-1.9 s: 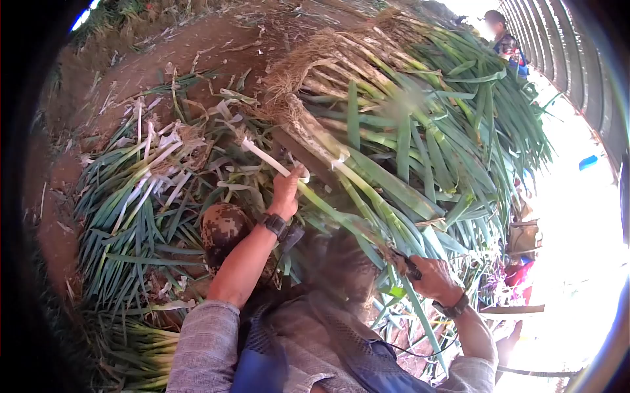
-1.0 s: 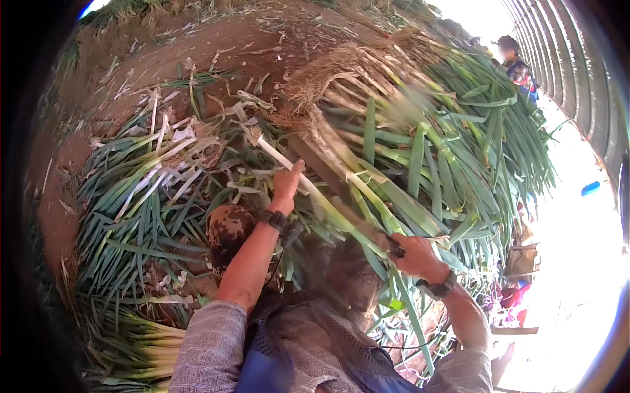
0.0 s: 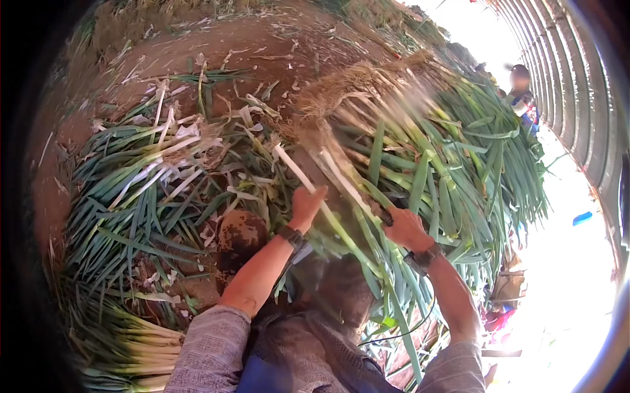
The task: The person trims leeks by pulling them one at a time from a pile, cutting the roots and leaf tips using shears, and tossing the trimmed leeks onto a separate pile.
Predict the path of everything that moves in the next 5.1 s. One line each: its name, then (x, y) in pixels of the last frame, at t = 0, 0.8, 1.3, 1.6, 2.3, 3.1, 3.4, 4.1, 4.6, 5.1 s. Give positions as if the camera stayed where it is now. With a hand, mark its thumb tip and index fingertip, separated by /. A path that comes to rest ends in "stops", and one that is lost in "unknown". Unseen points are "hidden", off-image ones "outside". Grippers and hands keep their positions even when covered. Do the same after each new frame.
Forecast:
black-handled trimming tool: (380, 212) (381, 200) (388, 213) (404, 273) (396, 227) (378, 224) (378, 223) (400, 249) (385, 215) (369, 178)
slender leek: (337, 226) (341, 221) (338, 223) (336, 227) (320, 220) (235, 169) (149, 96) hidden hidden hidden
medium leek: (360, 206) (365, 208) (357, 222) (346, 228) (328, 215) (262, 166) (168, 82) hidden hidden hidden
thick leek: (371, 191) (371, 191) (371, 191) (371, 191) (371, 191) (371, 191) (371, 191) (371, 191) (355, 183) (354, 186)
left hand: (327, 186)/(322, 194) (335, 168)/(338, 168) (322, 169)/(331, 171) (311, 168)/(320, 171) (292, 147)/(309, 156) (153, 41)/(178, 41) unknown
right hand: (384, 222)/(388, 213) (381, 209)/(382, 200) (390, 221)/(391, 209) (407, 282)/(406, 268) (395, 241)/(399, 229) (379, 237)/(381, 225) (376, 239)/(378, 231) (399, 259)/(407, 249) (386, 224)/(391, 214) (375, 188)/(380, 182)

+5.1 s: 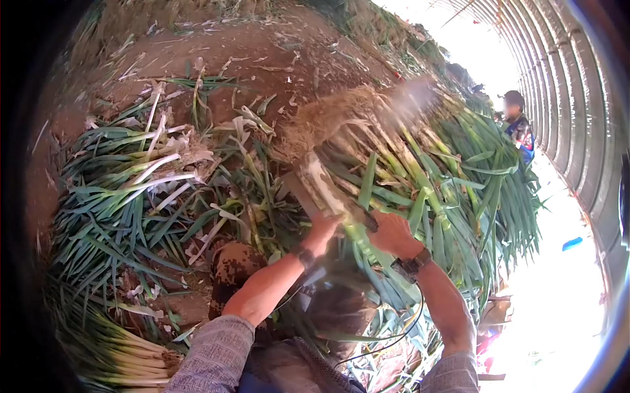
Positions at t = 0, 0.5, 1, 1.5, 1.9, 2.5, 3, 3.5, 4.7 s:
black-handled trimming tool: (363, 216) (398, 250) (399, 301) (362, 234) (382, 287) (392, 322) (387, 327) (378, 292) (372, 295)
thick leek: (346, 221) (350, 225) (343, 258) (336, 256) (329, 256) (336, 257) (337, 262) (336, 256) (330, 262)
left hand: (346, 211)/(342, 210) (347, 206)/(345, 205) (344, 239)/(342, 238) (339, 242)/(337, 241) (332, 231)/(331, 235) (332, 223)/(332, 226) (331, 220)/(332, 222) (331, 224)/(333, 226) (310, 197)/(308, 200)
right hand: (369, 227)/(375, 220) (398, 260)/(401, 247) (397, 312)/(401, 300) (364, 245)/(368, 234) (383, 297)/(389, 286) (398, 330)/(397, 322) (393, 337)/(394, 330) (381, 297)/(384, 293) (374, 302)/(378, 290)

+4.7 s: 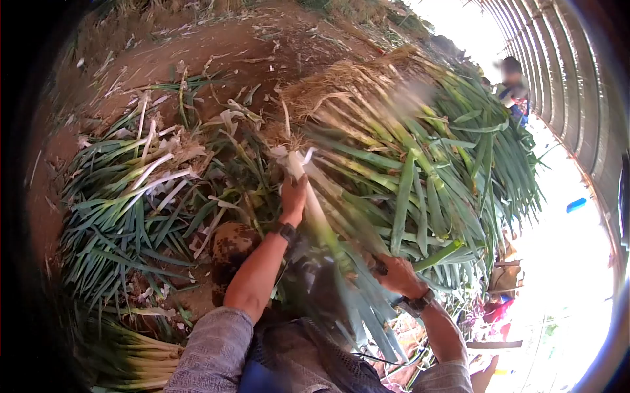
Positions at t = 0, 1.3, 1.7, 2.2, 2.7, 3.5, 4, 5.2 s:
black-handled trimming tool: (372, 262) (355, 273) (346, 265) (383, 254) (375, 253) (373, 249) (377, 252) (396, 297)
thick leek: (326, 234) (318, 285) (320, 284) (270, 223) (89, 116) hidden hidden hidden
thin long leek: hidden hidden hidden hidden hidden (266, 253) (283, 205) (363, 260)
left hand: (300, 172)/(299, 177) (283, 201)/(297, 224) (269, 185)/(296, 199) (246, 178)/(258, 186) (107, 46)/(96, 49) (272, 237)/(266, 245) (272, 186)/(276, 189) (360, 244)/(364, 242)
right hand: (375, 269)/(377, 257) (358, 277)/(357, 263) (351, 266)/(349, 250) (380, 267)/(386, 257) (373, 264)/(380, 258) (370, 259)/(372, 250) (372, 265)/(376, 256) (399, 306)/(403, 302)

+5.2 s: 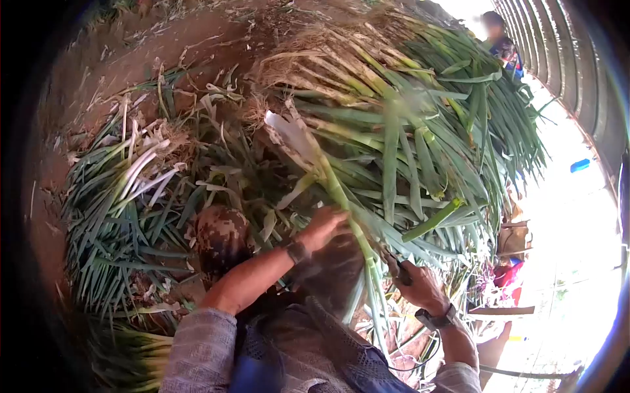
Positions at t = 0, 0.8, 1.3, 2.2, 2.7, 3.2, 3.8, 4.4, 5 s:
black-handled trimming tool: (394, 266) (356, 185) (384, 251) (383, 254) (378, 250) (371, 247) (370, 259) (385, 266) (375, 212)
thin long leek: (354, 228) (348, 219) (337, 230) (344, 229) (347, 234) (345, 236) (357, 240) stops
left hand: (348, 210)/(352, 208) (347, 207)/(353, 203) (342, 211)/(343, 209) (351, 227)/(353, 226) (355, 232)/(354, 230) (355, 240)/(356, 241) (358, 230)/(361, 231) (335, 187)/(352, 190) (347, 208)/(355, 196)
right hand: (398, 276)/(402, 272) (359, 193)/(365, 182) (386, 261)/(390, 256) (383, 261)/(388, 255) (377, 257)/(382, 250) (369, 253)/(373, 242) (366, 268)/(365, 254) (383, 271)/(390, 262) (378, 218)/(385, 208)

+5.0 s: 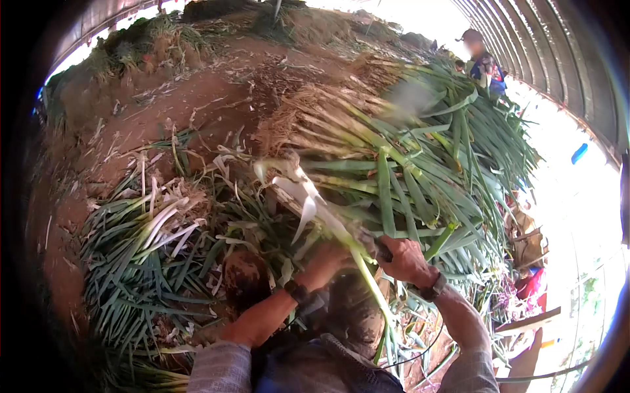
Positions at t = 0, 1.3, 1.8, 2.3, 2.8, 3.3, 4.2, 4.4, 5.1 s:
black-handled trimming tool: (375, 247) (385, 264) (375, 253) (353, 238) (330, 213) (386, 256) (380, 255) (388, 251) (396, 292)
thin long leek: (364, 270) (342, 268) (313, 271) (322, 277) (324, 276) (329, 277) (319, 265) (322, 260) (317, 260)
leek with loose outer skin: (338, 229) (338, 229) (338, 229) (338, 229) (338, 229) (338, 229) (324, 231) (336, 234) (328, 239)
left hand: (349, 246)/(356, 235) (339, 237)/(340, 237) (283, 221)/(288, 226) (312, 236)/(319, 240) (314, 237)/(321, 238) (317, 236)/(323, 237) (300, 218)/(304, 219) (308, 211)/(311, 212) (304, 207)/(313, 206)
right hand: (378, 251)/(383, 242) (391, 271)/(395, 268) (380, 260)/(386, 253) (363, 244)/(365, 237) (336, 218)/(340, 212) (390, 265)/(393, 257) (383, 259)/(388, 253) (387, 258)/(391, 252) (396, 297)/(398, 290)

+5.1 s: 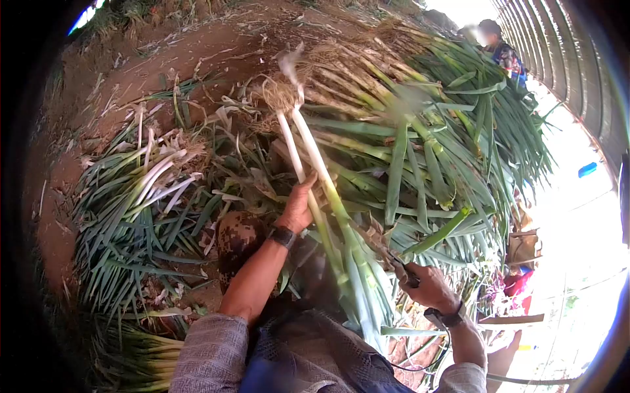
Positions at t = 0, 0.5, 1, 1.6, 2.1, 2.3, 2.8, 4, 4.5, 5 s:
black-handled trimming tool: (403, 272) (400, 283) (406, 291) (403, 297) (392, 268) (393, 275) (396, 269) (381, 202) (389, 202) (381, 218)
thin long leek: (322, 228) (325, 235) (328, 241) (330, 250) (333, 247) (334, 247) (338, 249) (337, 244) (337, 248) (332, 248)
leek with loose outer skin: (337, 206) (343, 225) (349, 230) (351, 238) (350, 232) (353, 231) (354, 235) (351, 245) (344, 250) (346, 242)
left hand: (314, 167)/(324, 168) (323, 182)/(327, 185) (327, 184)/(329, 187) (329, 191)/(331, 194) (330, 192)/(333, 195) (326, 189)/(335, 194) (333, 196)/(340, 201) (332, 201)/(343, 202) (331, 199)/(344, 208) (319, 193)/(333, 202)
right hand: (402, 278)/(405, 270) (401, 286)/(407, 288) (408, 296)/(413, 295) (402, 307)/(409, 302) (392, 269)/(397, 267) (391, 278)/(395, 275) (394, 273)/(402, 273) (386, 207)/(387, 200) (401, 202)/(400, 201) (390, 219)/(394, 212)

